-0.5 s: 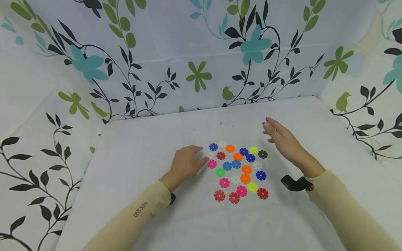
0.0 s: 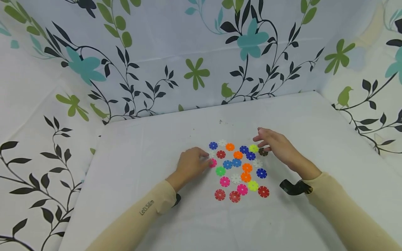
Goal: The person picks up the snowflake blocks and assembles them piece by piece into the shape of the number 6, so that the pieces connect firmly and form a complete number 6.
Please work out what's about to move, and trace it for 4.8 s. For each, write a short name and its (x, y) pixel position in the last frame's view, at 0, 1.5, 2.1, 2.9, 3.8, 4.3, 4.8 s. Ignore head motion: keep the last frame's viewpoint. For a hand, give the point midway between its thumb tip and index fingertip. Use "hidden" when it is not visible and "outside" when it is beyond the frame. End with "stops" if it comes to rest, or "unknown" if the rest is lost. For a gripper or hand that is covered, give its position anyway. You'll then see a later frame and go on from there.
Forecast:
pink snowflake block: (212, 162) (208, 162) (204, 160) (207, 164) (207, 164) (208, 166) (209, 170)
orange snowflake block: (246, 177) (245, 177) (239, 171) (214, 154) (210, 156) (209, 158) (210, 162)
right hand: (253, 132) (241, 177) (235, 171) (213, 154) (209, 155) (209, 157) (209, 159)

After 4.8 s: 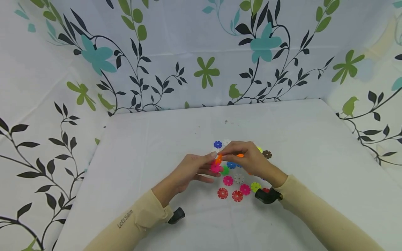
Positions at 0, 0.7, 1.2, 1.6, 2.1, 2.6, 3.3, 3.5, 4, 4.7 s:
pink snowflake block: (216, 168) (206, 159) (195, 155) (197, 156) (196, 157) (198, 159) (199, 162) (201, 163) (206, 165) (208, 169)
orange snowflake block: (219, 160) (205, 150) (193, 146) (193, 148) (193, 148) (195, 150) (197, 152) (199, 153) (206, 157) (209, 161)
dark blue snowflake block: (248, 150) (248, 150) (248, 150) (248, 150) (248, 150) (248, 150) (247, 149) (240, 147) (218, 148) (213, 152)
left hand: (215, 160) (204, 151) (191, 148) (191, 148) (191, 150) (192, 152) (195, 153) (197, 155) (201, 157) (205, 162)
right hand: (217, 157) (229, 135) (238, 129) (239, 141) (244, 145) (245, 150) (245, 148) (238, 146) (218, 147) (211, 149)

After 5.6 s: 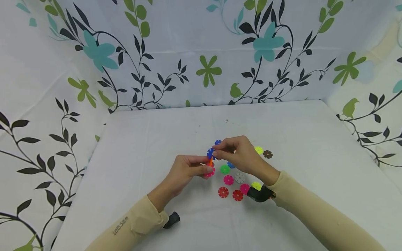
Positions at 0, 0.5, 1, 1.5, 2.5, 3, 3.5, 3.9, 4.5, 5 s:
pink snowflake block: (210, 172) (214, 179) (209, 172) (207, 170) (210, 168) (207, 170) (209, 172) (209, 172) (214, 175) (213, 177)
dark blue snowflake block: (212, 154) (214, 161) (206, 156) (202, 155) (203, 153) (202, 154) (203, 156) (204, 156) (212, 158) (213, 158)
brown snowflake block: (268, 154) (268, 154) (268, 154) (268, 154) (268, 154) (266, 154) (265, 154) (252, 149) (226, 151) (218, 152)
left hand: (209, 165) (210, 160) (204, 156) (199, 156) (199, 155) (198, 155) (200, 157) (201, 157) (208, 158) (210, 158)
right hand: (210, 153) (210, 152) (222, 137) (250, 119) (262, 152) (263, 154) (264, 153) (250, 147) (226, 149) (219, 150)

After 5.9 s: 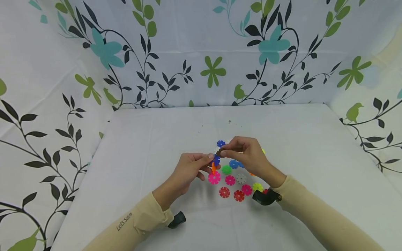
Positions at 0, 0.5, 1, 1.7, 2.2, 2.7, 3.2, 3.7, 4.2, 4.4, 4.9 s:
pink snowflake block: (214, 178) (215, 185) (217, 185) (222, 172) (222, 165) (224, 164) (226, 165) (217, 169) (213, 173) (212, 174) (213, 179)
dark blue snowflake block: (216, 160) (216, 167) (215, 168) (211, 161) stops
brown snowflake block: (219, 153) (219, 160) (217, 158) (208, 156) (206, 152) (207, 151) (208, 150) (209, 153) (215, 155) stops
orange snowflake block: (254, 171) (254, 171) (254, 171) (254, 171) (254, 171) (254, 171) (253, 170) (249, 167) (234, 150) (231, 149) (226, 149)
left hand: (213, 158) (214, 163) (214, 159) (207, 153) (205, 152) (205, 153) (206, 152) (207, 154) (213, 157) stops
right hand: (219, 151) (219, 158) (222, 147) (260, 122) (258, 134) (250, 161) (249, 171) (247, 165) (232, 149) (229, 148) (226, 148)

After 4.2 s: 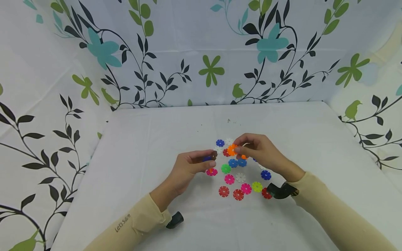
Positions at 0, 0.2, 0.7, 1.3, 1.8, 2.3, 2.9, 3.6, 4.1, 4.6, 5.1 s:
pink snowflake block: (212, 172) (211, 174) (212, 178) (212, 180) (215, 181) (220, 186) (224, 182) (221, 181) (221, 183) (221, 184) (223, 186)
orange snowflake block: (211, 168) (211, 169) (211, 171) (211, 173) (212, 174) (217, 179) (218, 176) (215, 175) (214, 177) (214, 178) (216, 179)
dark blue snowflake block: (207, 159) (207, 159) (209, 159) (211, 163) (213, 167) (213, 170) (211, 169) (209, 169) (208, 170) (208, 171) (210, 172)
brown snowflake block: (214, 155) (215, 155) (216, 155) (216, 157) (216, 159) (216, 161) (212, 160) (208, 160) (208, 161) (208, 162) (211, 162)
orange snowflake block: (232, 150) (229, 149) (225, 149) (221, 150) (218, 151) (218, 153) (213, 152) (208, 151) (208, 152) (209, 154) (211, 155)
right hand: (230, 148) (228, 147) (224, 147) (221, 150) (218, 152) (217, 151) (243, 132) (260, 136) (253, 156) (253, 158) (247, 151)

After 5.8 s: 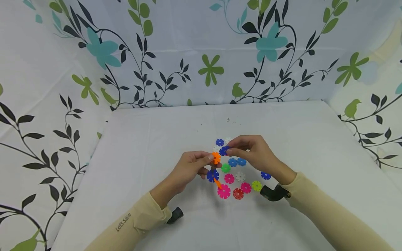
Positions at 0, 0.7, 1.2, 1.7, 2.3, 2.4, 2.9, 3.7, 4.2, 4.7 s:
pink snowflake block: (224, 192) (223, 192) (225, 193) (228, 195) (231, 172) (231, 170) (232, 167) (230, 159) (230, 162) (230, 166)
orange snowflake block: (218, 183) (217, 184) (220, 185) (222, 188) (223, 171) (223, 169) (224, 167) (224, 162) (223, 164) (223, 166)
dark blue snowflake block: (213, 176) (212, 176) (215, 177) (216, 180) (214, 168) (213, 167) (215, 166) (216, 163) (214, 163) (214, 166)
brown snowflake block: (214, 167) (214, 167) (215, 168) (215, 172) (209, 162) stops
orange snowflake block: (215, 158) (216, 158) (219, 159) (218, 165) (206, 155) stops
dark blue snowflake block: (224, 151) (222, 151) (222, 152) (221, 156) (207, 144) stops
left hand: (213, 158) (214, 158) (216, 158) (218, 160) (206, 147) (204, 146) stops
right hand: (224, 150) (221, 151) (221, 152) (220, 154) (241, 132) (243, 130) (249, 132) (240, 152) (239, 155) (237, 149)

